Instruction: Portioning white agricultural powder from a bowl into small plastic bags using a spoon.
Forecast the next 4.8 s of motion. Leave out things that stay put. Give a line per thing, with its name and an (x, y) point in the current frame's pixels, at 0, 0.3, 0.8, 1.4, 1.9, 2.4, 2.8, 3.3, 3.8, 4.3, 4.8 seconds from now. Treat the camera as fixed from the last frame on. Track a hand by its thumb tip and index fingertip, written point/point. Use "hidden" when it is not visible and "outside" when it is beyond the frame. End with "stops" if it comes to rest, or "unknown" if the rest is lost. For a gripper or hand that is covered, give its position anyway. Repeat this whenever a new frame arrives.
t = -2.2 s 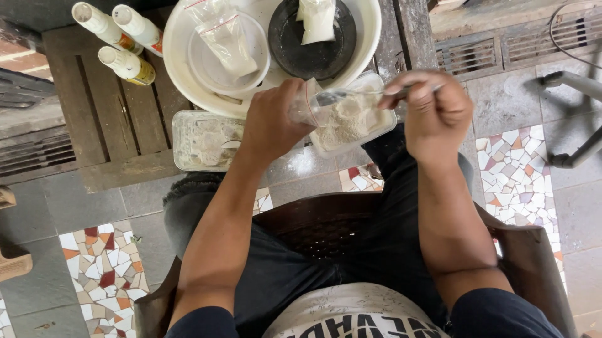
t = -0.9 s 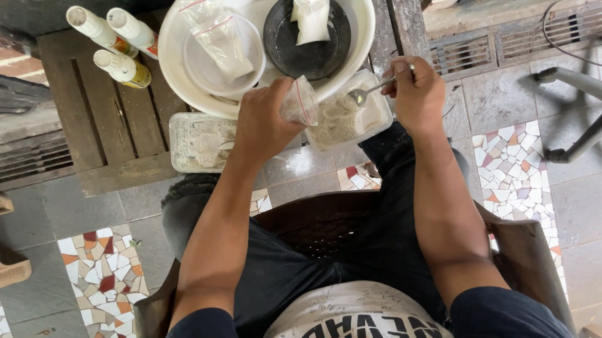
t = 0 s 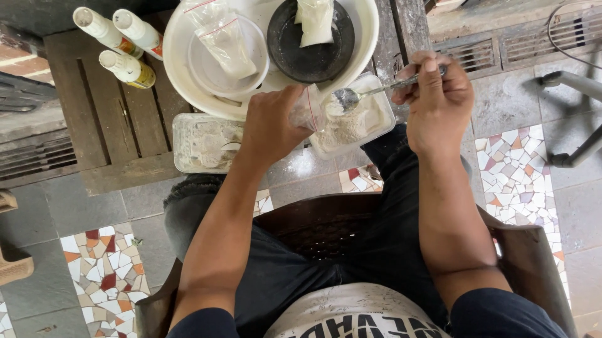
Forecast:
metal spoon: (384, 87) (374, 92) (380, 88) (356, 99) (362, 96) (387, 87) (374, 92) (385, 89) (370, 99) (381, 91) (384, 89)
left hand: (314, 120)/(305, 95) (316, 125)/(305, 104) (302, 115)/(293, 92) (304, 120)/(298, 91) (300, 121)/(298, 90) (310, 123)/(301, 88) (314, 124)/(307, 101) (305, 116)/(302, 87) (303, 118)/(305, 89) stops
right hand: (429, 63)/(415, 61) (411, 72)/(397, 69) (433, 68)/(415, 71) (372, 82)/(361, 84) (388, 76)/(375, 75) (435, 62)/(428, 61) (410, 73)/(399, 68) (432, 71)/(420, 68) (387, 82)/(376, 84) (404, 71)/(389, 74) (413, 64)/(401, 63)

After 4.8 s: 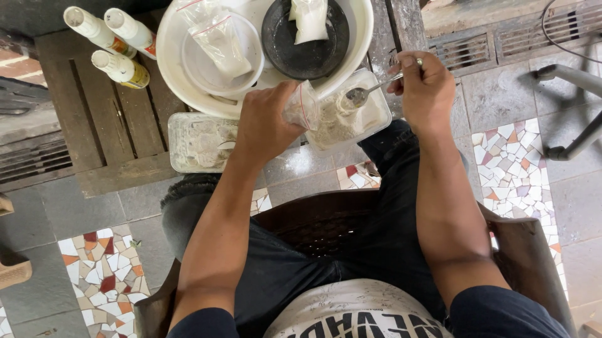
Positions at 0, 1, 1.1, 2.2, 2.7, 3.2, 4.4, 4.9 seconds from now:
metal spoon: (380, 84) (335, 113) (350, 101) (372, 86) (386, 83) (332, 115) (368, 89) (370, 88)
left hand: (297, 115)/(302, 84) (308, 119)/(307, 98) (302, 114)/(301, 96) (298, 116)/(298, 88) (300, 119)/(300, 85) (303, 116)/(302, 97) (299, 115)/(300, 83) (298, 114)/(300, 82)
right hand: (408, 59)/(396, 58) (349, 112)/(341, 115) (395, 93)/(378, 99) (397, 65)/(384, 67) (430, 56)/(422, 54) (346, 120)/(338, 119) (387, 72)/(376, 69) (394, 67)/(380, 65)

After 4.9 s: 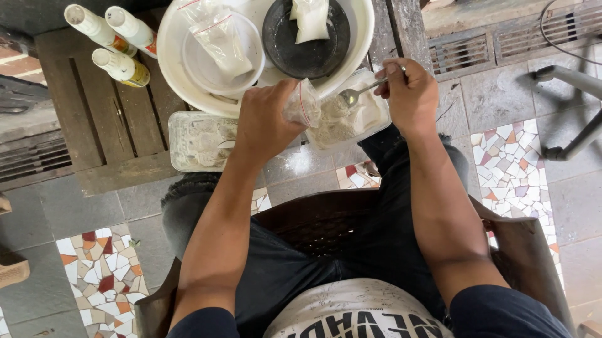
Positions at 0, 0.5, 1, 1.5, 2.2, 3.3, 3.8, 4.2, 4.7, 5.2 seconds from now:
metal spoon: (371, 87) (397, 80) (375, 87) (370, 92) (373, 98) (354, 104) (355, 105) (356, 102) (365, 98) (371, 92)
left hand: (298, 113)/(301, 82) (299, 118)/(299, 84) (319, 115)/(304, 95) (297, 114)/(295, 94) (300, 119)/(300, 94) (302, 119)/(301, 89) stops
right hand: (394, 67)/(381, 65) (442, 49)/(426, 51) (416, 64)/(406, 58) (425, 82)/(406, 83) (390, 84)/(383, 80) (360, 93)/(354, 90) (357, 92)/(352, 89) (362, 88)/(354, 85) (368, 83)/(365, 77) (381, 73)/(379, 67)

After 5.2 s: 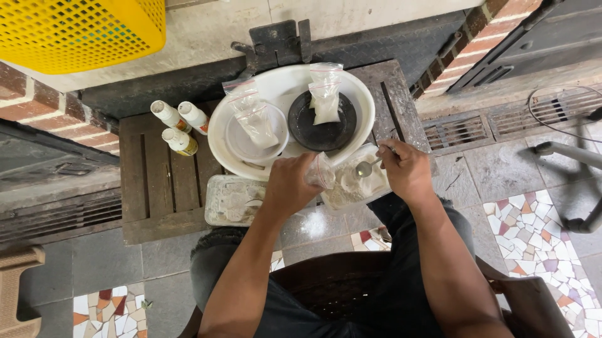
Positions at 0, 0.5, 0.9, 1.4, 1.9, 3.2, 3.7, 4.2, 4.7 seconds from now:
metal spoon: (374, 162) (372, 164) (373, 164) (370, 164) (370, 164) (385, 158) (357, 175) (373, 162) (370, 165)
left hand: (317, 183)/(318, 160) (318, 184)/(318, 159) (318, 185)/(318, 159) (318, 184)/(318, 158) (318, 184)/(317, 158) (322, 188)/(322, 168) (326, 190)/(322, 172) (327, 186)/(321, 163) (334, 186)/(321, 162)
right hand: (382, 148)/(379, 144) (379, 149)/(375, 145) (378, 150)/(374, 146) (377, 150)/(374, 145) (379, 149)/(376, 145) (421, 136)/(412, 136) (370, 175)/(364, 172) (390, 144)/(383, 143) (381, 153)/(389, 147)

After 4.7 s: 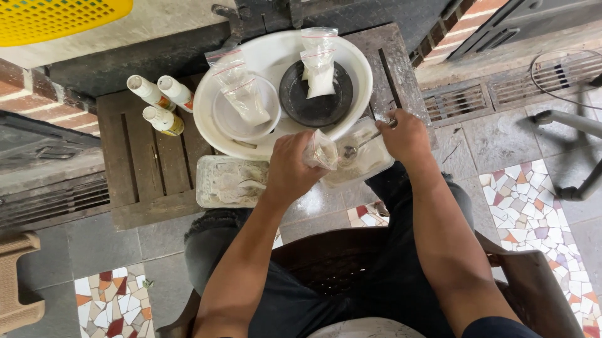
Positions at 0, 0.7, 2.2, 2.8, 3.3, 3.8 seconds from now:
small clear zip bag: (321, 152) (319, 146) (326, 147) (331, 144) (326, 149) (324, 153)
left hand: (331, 164)/(317, 138) (334, 159)/(312, 135) (352, 170)/(314, 121) (346, 166)/(328, 132) stops
right hand: (379, 126)/(388, 120) (335, 158)/(328, 155) (340, 152)/(339, 152) (343, 152)/(344, 151) (339, 160)/(337, 160) (331, 166)/(331, 158)

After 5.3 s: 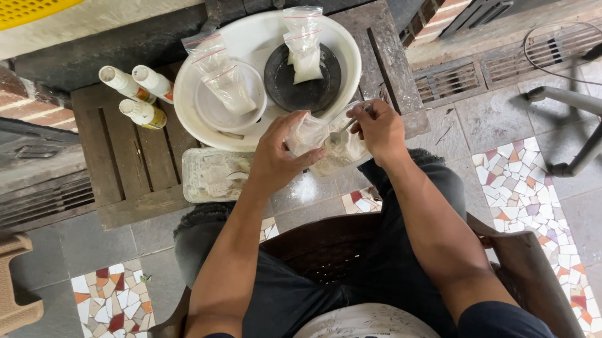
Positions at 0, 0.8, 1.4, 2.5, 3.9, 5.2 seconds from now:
small clear zip bag: (307, 135) (300, 130) stops
metal spoon: (350, 125) (332, 135) (334, 140) (359, 140) (370, 132) (359, 117)
left hand: (325, 151)/(306, 111) (316, 146)/(296, 106) stops
right hand: (358, 109)/(352, 113) (347, 123)/(339, 121) (350, 128)/(337, 126) (372, 124)/(362, 121) (374, 117)/(366, 111) (366, 110)/(363, 107)

